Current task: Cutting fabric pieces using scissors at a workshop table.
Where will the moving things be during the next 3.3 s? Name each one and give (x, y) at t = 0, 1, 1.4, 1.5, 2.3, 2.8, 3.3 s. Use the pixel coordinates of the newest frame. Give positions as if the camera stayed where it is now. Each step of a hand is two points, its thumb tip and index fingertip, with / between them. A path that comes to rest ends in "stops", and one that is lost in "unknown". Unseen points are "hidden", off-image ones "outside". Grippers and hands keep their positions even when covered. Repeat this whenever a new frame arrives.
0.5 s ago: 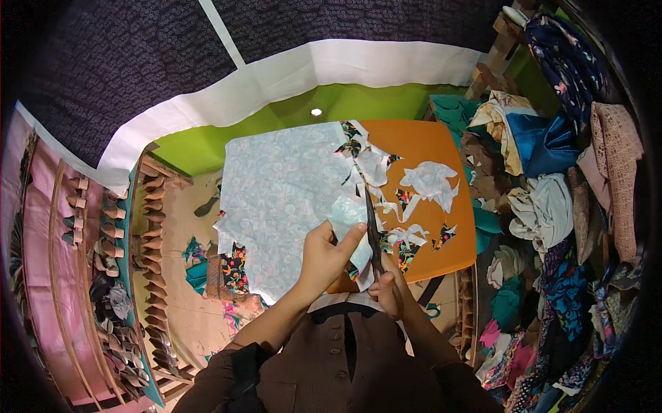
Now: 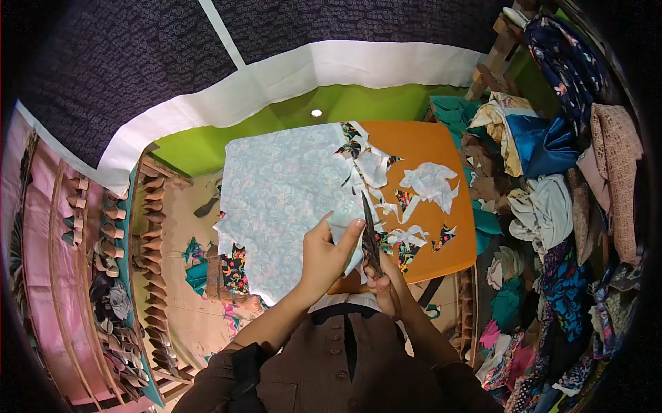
large dark metal scissors: (371, 242) (374, 243) (372, 243) (373, 244) (379, 244) (392, 240) (415, 229)
floral fabric sheet with pale backing: (288, 201) (290, 202) (289, 203) (289, 204) (291, 204) (301, 201) (316, 196)
small pale pattern template: (348, 222) (349, 223) (346, 225) (346, 225) (350, 230) (362, 225) hidden
left hand: (360, 222)/(357, 226) (361, 226)/(360, 222) (359, 223)/(360, 222) (359, 222)/(359, 223) (366, 229)/(363, 229) (378, 230)/(375, 228) (399, 216)/(392, 213)
right hand: (384, 272)/(362, 261) (387, 279)/(367, 265) (388, 282)/(366, 269) (388, 282)/(366, 268) (401, 282)/(373, 268) (422, 268)/(387, 268) (438, 256)/(413, 255)

